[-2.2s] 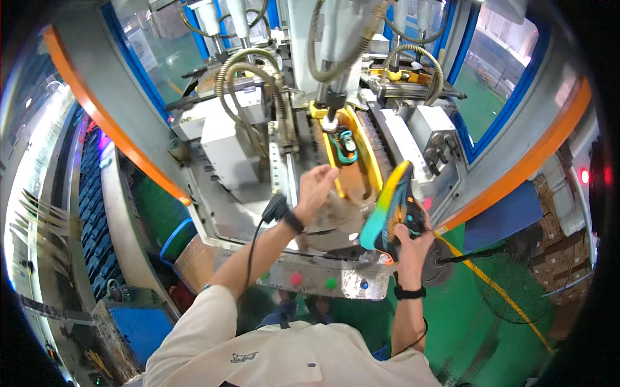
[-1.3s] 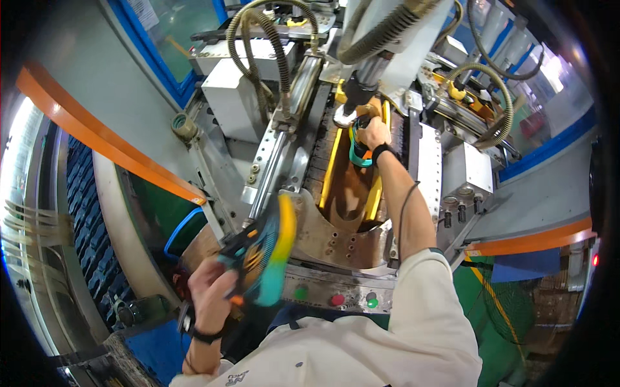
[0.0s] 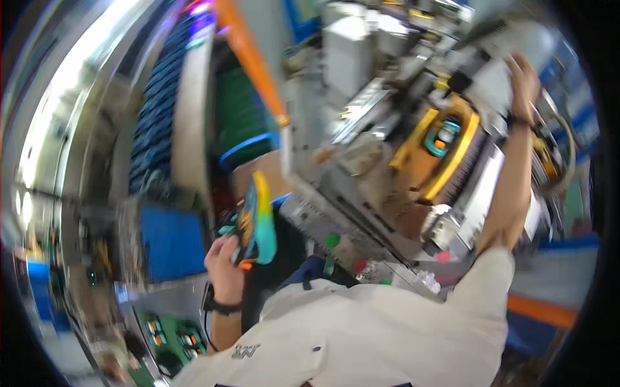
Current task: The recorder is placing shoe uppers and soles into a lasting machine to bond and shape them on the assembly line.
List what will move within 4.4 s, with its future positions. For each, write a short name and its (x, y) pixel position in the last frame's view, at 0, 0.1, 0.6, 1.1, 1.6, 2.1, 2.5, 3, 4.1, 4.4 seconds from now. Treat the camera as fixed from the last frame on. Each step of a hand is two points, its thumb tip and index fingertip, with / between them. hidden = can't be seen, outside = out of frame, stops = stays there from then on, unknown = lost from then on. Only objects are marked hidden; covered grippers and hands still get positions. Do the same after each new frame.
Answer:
black sneaker with teal and yellow sole: (252, 223) (250, 241) (222, 306) (169, 323) (146, 312) hidden hidden hidden hidden hidden
black sneaker with teal and yellow sole: hidden hidden hidden (58, 239) (58, 239) (58, 239) (58, 265) (321, 272) (511, 165) (476, 150)
black sneaker with teal and yellow sole: hidden hidden hidden hidden hidden hidden hidden hidden (477, 178) (335, 184)
left hand: (235, 242)/(236, 241) (240, 255)/(239, 252) (227, 305)/(229, 305) (176, 321)/(180, 322) (154, 307)/(156, 309) (187, 308)/(188, 304) (108, 289)/(105, 259) (308, 292)/(317, 262) (465, 175)/(462, 174) (308, 199)/(312, 189)
right hand: (518, 60)/(517, 58) (447, 125)/(443, 127) (326, 214)/(324, 210) (99, 208)/(97, 204) (55, 224)/(47, 215) (58, 235)/(51, 227) (70, 258)/(51, 256) (323, 295)/(348, 253) (518, 165)/(521, 168) (478, 138)/(487, 140)

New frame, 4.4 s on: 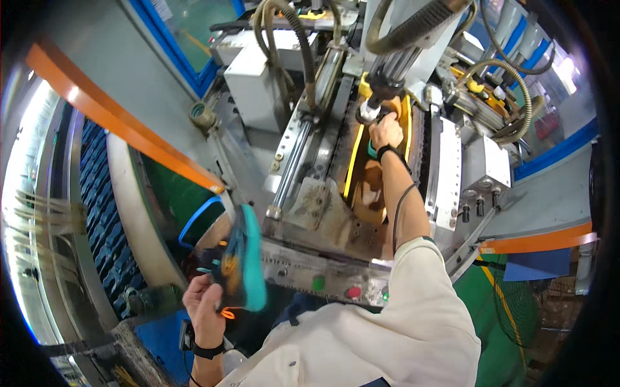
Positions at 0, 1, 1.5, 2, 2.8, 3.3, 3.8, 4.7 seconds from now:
black sneaker with teal and yellow sole: (237, 261) (227, 293) (253, 311) (241, 372) (225, 380) outside outside hidden
black sneaker with teal and yellow sole: hidden hidden hidden hidden hidden outside hidden (472, 228)
left hand: (220, 286)/(220, 275) (218, 318)/(221, 315) (246, 331)/(244, 326) (242, 382)/(245, 381) (232, 376)/(233, 379) (232, 376)/(235, 373) outside/(165, 381) (446, 204)/(432, 185)
right hand: (379, 122)/(389, 119) outside (309, 251)/(306, 246) (294, 228)/(291, 222) unknown

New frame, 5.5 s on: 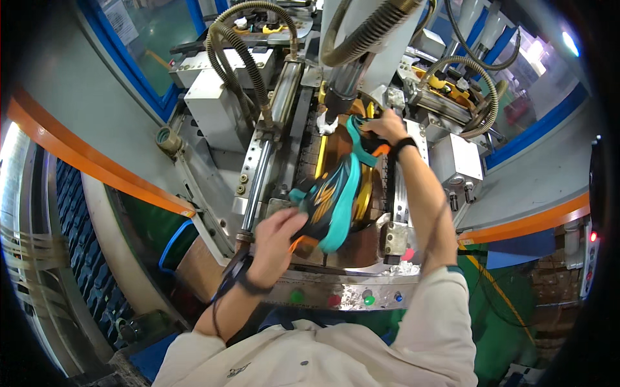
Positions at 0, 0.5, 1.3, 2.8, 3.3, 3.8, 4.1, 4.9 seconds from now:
black sneaker with teal and yellow sole: (366, 138) (346, 143) (367, 133) (367, 133) (367, 133) hidden hidden hidden
black sneaker with teal and yellow sole: (327, 203) (200, 303) (226, 303) (230, 324) (232, 371) outside outside outside
left hand: (300, 217)/(305, 211) (188, 328)/(191, 324) (210, 324)/(214, 322) (220, 345)/(224, 341) (243, 383)/(241, 380) outside outside outside
right hand: (367, 127)/(381, 121) (343, 111)/(360, 102) (391, 5)/outside outside unknown

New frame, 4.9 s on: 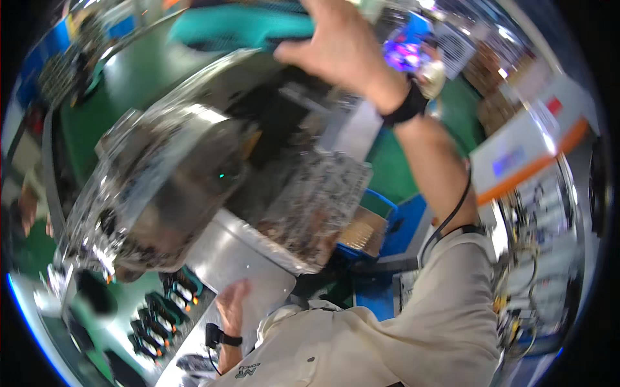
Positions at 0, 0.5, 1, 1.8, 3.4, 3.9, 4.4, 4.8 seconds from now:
black sneaker with teal and yellow sole: (242, 27) (459, 293) (486, 350) (482, 310) (497, 311) (497, 311) hidden hidden
black sneaker with teal and yellow sole: hidden (478, 309) (478, 309) (474, 310) (442, 293) (401, 316) (259, 308) (179, 260)
left hand: (241, 285)/(245, 284) (448, 291)/(451, 288) (485, 323)/(481, 319) (472, 303)/(470, 301) (437, 296)/(433, 295) (387, 326)/(384, 322) (254, 309)/(253, 308) (177, 260)/(180, 264)
right hand: (290, 42)/outside (456, 316)/(482, 289) (483, 355)/(488, 354) (487, 310)/(488, 314) (546, 288)/(547, 289) unknown

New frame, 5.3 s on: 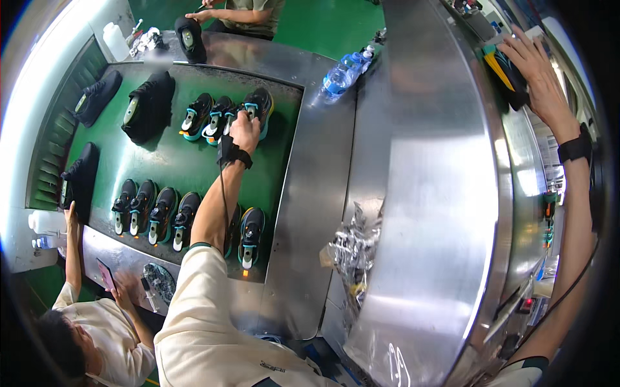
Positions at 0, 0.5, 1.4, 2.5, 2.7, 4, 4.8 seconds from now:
black sneaker with teal and yellow sole: (256, 111) (281, 128) stops
black sneaker with teal and yellow sole: (506, 75) (544, 119) outside outside outside stops
left hand: (254, 120)/(246, 118) (287, 159)/(275, 137) outside outside outside outside outside
right hand: (530, 68)/(500, 36) (551, 139)/(554, 106) outside outside outside unknown

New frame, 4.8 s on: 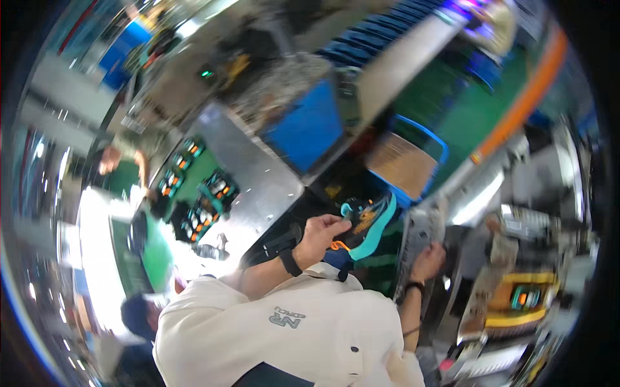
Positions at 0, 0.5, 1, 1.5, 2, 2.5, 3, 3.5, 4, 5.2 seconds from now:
black sneaker with teal and yellow sole: (366, 225) (244, 183) (233, 163) (227, 193) (227, 193) hidden hidden hidden hidden hidden
black sneaker with teal and yellow sole: hidden hidden hidden hidden hidden hidden (491, 369) (500, 340) (480, 265) (435, 260)
black sneaker with teal and yellow sole: hidden hidden (148, 58) (157, 51) (158, 17) (385, 241) outside outside (502, 329) (517, 339)
left hand: (347, 225)/(347, 225) (240, 186)/(244, 192) (243, 172)/(237, 176) (247, 190)/(249, 194) (238, 145)/(253, 146) (369, 211)/(399, 225) (474, 360)/(480, 348) (502, 333)/(500, 328) (444, 237)/(447, 233) (402, 233)/(402, 235)
right hand: (430, 250)/(435, 245) (432, 202)/(434, 197) (185, 16)/(178, 13) (175, 39)/(175, 32) outside (434, 284)/(459, 254) outside outside (513, 325)/(514, 333) unknown

